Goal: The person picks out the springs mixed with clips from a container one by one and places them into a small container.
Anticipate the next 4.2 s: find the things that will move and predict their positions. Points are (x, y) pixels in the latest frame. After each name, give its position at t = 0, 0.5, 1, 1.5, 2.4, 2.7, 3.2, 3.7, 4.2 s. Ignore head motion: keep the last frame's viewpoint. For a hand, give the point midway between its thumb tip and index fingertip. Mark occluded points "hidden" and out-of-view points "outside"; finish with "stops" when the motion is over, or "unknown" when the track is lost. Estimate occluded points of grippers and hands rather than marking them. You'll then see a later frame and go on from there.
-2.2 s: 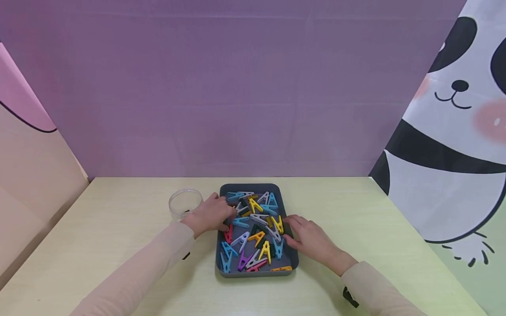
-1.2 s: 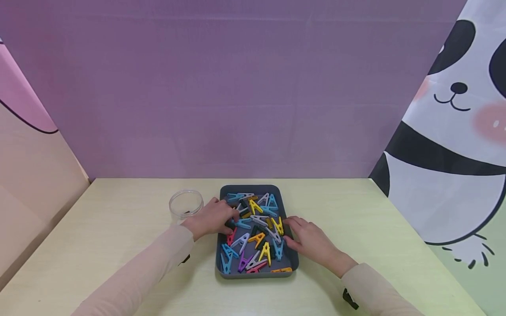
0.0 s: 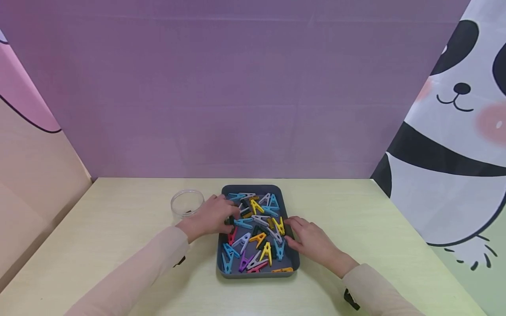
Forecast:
small black spring: (231, 220) (226, 213) (213, 201) (196, 195) (189, 211) hidden hidden hidden hidden
left hand: (246, 222) (240, 214) (226, 202) (210, 196) (204, 201) (204, 201) (208, 199) (222, 200) (240, 213)

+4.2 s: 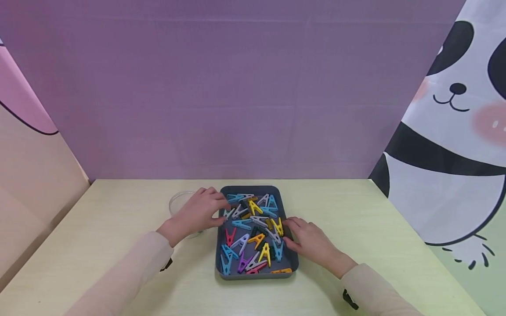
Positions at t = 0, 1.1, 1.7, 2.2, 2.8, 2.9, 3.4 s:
left hand: (238, 213) (264, 228) stops

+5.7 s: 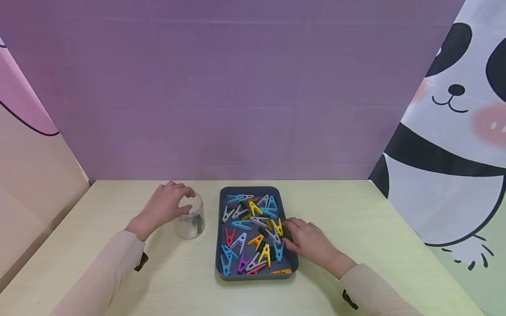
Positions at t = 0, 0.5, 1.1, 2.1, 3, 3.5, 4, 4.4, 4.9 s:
left hand: (205, 201) (210, 199) (227, 203) (255, 224) (271, 226) (273, 229) stops

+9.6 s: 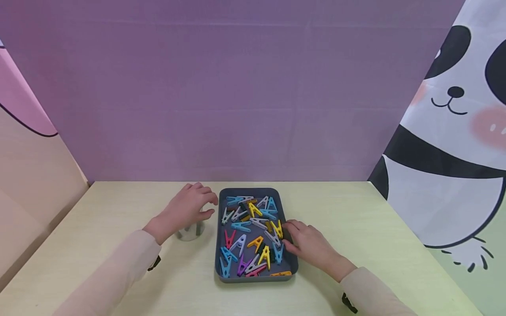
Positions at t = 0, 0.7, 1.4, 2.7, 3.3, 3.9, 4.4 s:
small black spring: hidden hidden hidden (256, 246) (255, 245) (249, 237) (231, 225)
left hand: (227, 207) (249, 228) (267, 243) (273, 245) (273, 244) (266, 236) (247, 225)

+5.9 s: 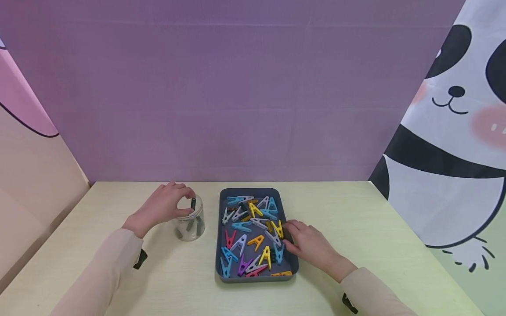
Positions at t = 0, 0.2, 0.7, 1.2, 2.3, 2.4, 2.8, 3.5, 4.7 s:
left hand: (205, 204) (206, 205) (206, 204) (214, 202) (258, 234) (263, 236) (277, 245) (283, 251) (285, 252)

